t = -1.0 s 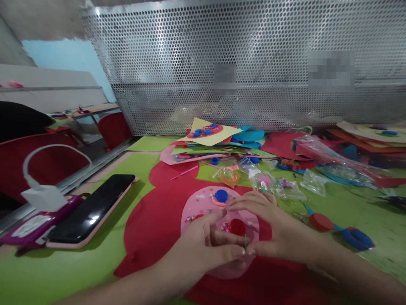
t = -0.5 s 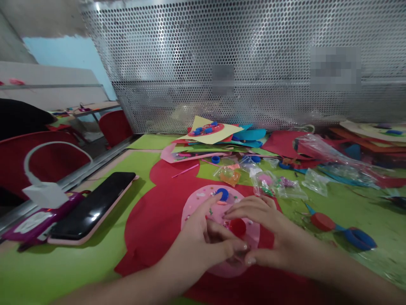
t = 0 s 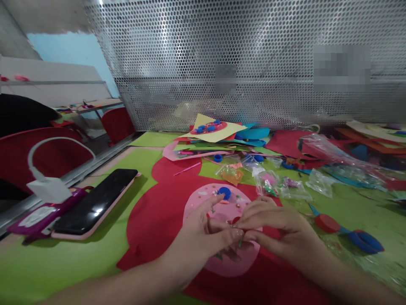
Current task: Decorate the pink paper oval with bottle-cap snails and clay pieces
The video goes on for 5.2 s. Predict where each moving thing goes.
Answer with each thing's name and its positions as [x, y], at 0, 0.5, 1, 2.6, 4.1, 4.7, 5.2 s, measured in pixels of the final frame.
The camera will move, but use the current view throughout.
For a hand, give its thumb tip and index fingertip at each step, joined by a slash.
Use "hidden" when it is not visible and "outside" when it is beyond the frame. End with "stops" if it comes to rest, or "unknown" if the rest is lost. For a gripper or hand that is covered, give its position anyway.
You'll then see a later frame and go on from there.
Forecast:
small flower sticker with green stem: [240, 240] [234, 249] stops
left hand: [247, 231]/[220, 197] [205, 235]/[202, 242] [200, 255]/[196, 264] unknown
right hand: [244, 236]/[238, 236] [239, 242]/[235, 248] [238, 248]/[233, 251] [249, 241]/[236, 246] [251, 234]/[234, 235] [250, 232]/[234, 233] [250, 229]/[235, 227]

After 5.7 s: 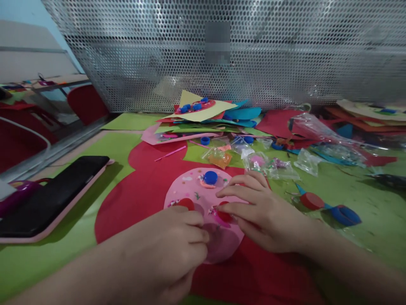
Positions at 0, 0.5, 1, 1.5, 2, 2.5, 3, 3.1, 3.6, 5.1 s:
left hand: [197, 260]/[206, 265] [199, 262]/[211, 269] [200, 265]/[209, 276] [195, 257]/[198, 265] [198, 259]/[198, 268] [197, 259]/[195, 269] [198, 266]/[201, 272] stops
right hand: [236, 215]/[219, 214] [235, 214]/[219, 213] [236, 215]/[220, 213] [235, 216]/[220, 214] [235, 215]/[220, 215] [236, 216]/[220, 216] [235, 215]/[222, 214] [236, 216]/[222, 216] [236, 216]/[222, 215] [247, 250]/[211, 235]

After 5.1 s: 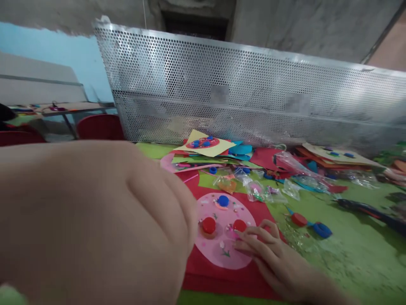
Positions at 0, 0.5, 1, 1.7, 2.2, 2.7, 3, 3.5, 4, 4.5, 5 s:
right hand: [264, 252]/[237, 241] [267, 251]/[242, 238] [271, 257]/[245, 237] [265, 194]/[256, 184] [248, 190]/[245, 183] [245, 188]/[243, 180] [246, 187]/[247, 182] [249, 189]/[242, 180] [250, 190]/[239, 179] [247, 191]/[243, 187] [246, 191]/[246, 185]

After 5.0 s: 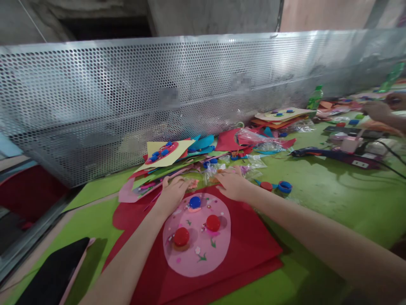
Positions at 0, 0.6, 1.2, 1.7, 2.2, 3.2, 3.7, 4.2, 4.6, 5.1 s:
small clear bag of peach clay: [193, 183] [207, 175] [208, 177] [209, 177] [209, 175] [210, 174] [205, 178] [207, 179] [205, 180] [209, 180]
left hand: [191, 189]/[192, 181] [201, 175]/[202, 175] [209, 178]/[208, 181] [211, 181]/[211, 192] [207, 176]/[204, 182] [206, 179]/[202, 185] [205, 181]/[205, 180] [211, 182]/[212, 183] [209, 181]/[210, 182] [211, 186]/[208, 190]
right hand: [216, 186]/[215, 179] [205, 199]/[213, 190] [214, 179]/[213, 184] [211, 180]/[217, 188] [217, 172]/[219, 177] [214, 169]/[218, 174] [211, 176]/[214, 179] [211, 178]/[214, 181] [210, 177]/[211, 183] [210, 180]/[216, 187]

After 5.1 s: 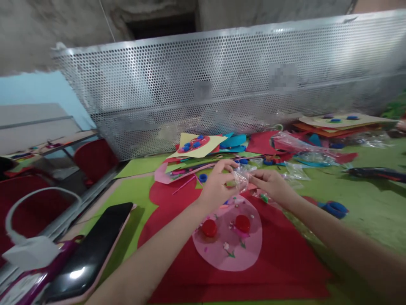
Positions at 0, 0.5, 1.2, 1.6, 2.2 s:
small clear bag of peach clay: [243, 178] [241, 174] [250, 165] [255, 162] [249, 171]
left hand: [245, 184]/[241, 187] [234, 175]/[234, 173] [223, 166]/[222, 166] [218, 163]/[217, 166] [220, 195]/[219, 199]
right hand: [245, 178]/[248, 187] [247, 172]/[250, 181] [258, 159]/[260, 167] [265, 155]/[265, 165] [256, 166]/[262, 176]

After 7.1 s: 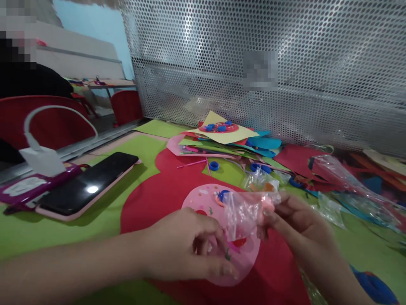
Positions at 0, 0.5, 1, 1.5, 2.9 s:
small clear bag of peach clay: [249, 213] [242, 231] [238, 268] [239, 273] hidden
left hand: [234, 274]/[221, 257] [229, 236]/[209, 254] [230, 266]/[194, 281] [225, 267]/[213, 273] [211, 302]/outside
right hand: [264, 209]/[266, 213] [250, 239]/[243, 235] [244, 246]/[240, 258] [243, 246]/[259, 267] [213, 298]/outside

